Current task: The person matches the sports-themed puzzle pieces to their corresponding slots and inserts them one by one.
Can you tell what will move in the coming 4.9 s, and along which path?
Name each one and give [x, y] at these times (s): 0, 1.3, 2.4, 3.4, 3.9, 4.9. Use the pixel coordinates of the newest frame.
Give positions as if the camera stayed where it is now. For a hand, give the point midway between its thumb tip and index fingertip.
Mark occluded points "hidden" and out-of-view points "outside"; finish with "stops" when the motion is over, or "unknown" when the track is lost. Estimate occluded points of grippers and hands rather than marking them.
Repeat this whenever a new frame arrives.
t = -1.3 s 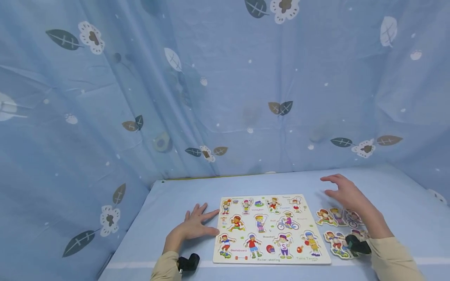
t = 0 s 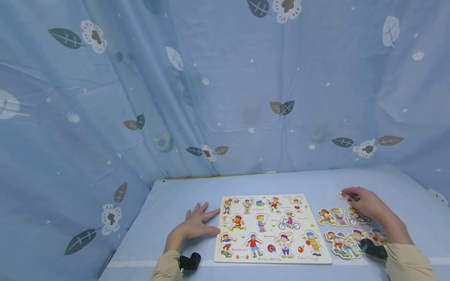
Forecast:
red-and-white athlete puzzle piece: [347, 196] [349, 193] [341, 191] [313, 194] [302, 197] [297, 204]
right hand: [344, 198] [348, 193] [339, 193] [310, 194] [300, 198] [293, 207]

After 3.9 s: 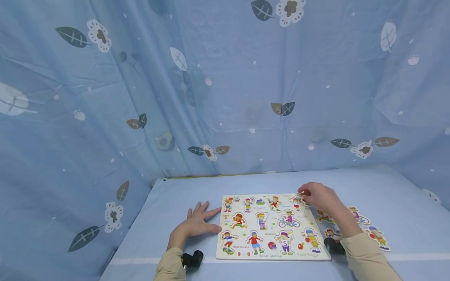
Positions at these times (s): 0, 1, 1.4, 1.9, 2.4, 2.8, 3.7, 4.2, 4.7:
right hand: [299, 197] [293, 206] [292, 206] [290, 207] [292, 204] [305, 205] [318, 217] stops

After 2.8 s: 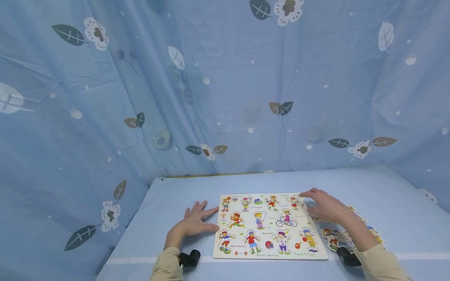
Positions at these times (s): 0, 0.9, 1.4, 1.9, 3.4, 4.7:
runner puzzle piece: hidden [321, 213] [320, 212] [320, 210] [289, 206] [246, 211]
right hand: [302, 205] [316, 216] [316, 215] [316, 214] [282, 208] [243, 214]

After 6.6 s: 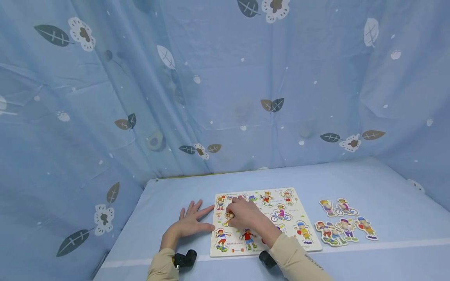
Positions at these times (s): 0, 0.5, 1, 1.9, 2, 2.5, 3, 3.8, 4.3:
right hand: [226, 220] [228, 219] [229, 220] [240, 215] [242, 214] [259, 211] [284, 198] [319, 197] [322, 208]

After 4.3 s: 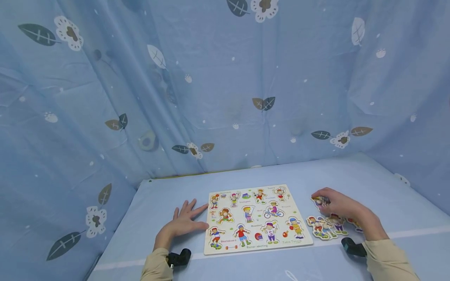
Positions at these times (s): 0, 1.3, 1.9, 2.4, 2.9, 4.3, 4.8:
purple-clad golfer puzzle piece: [319, 202] [318, 201] [315, 199] [308, 197] [295, 194] [258, 204] [249, 210]
right hand: [313, 204] [311, 204] [308, 202] [301, 201] [289, 197] [254, 209] [244, 215]

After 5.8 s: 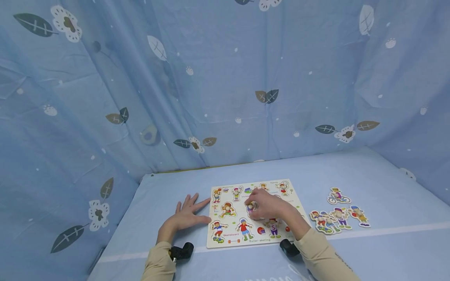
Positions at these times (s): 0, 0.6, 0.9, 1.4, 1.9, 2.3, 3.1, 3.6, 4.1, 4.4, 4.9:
right hand: [246, 212] [245, 210] [245, 206] [262, 198] [278, 193] [299, 190] [326, 193] [327, 197] [327, 197] [326, 197] [322, 196]

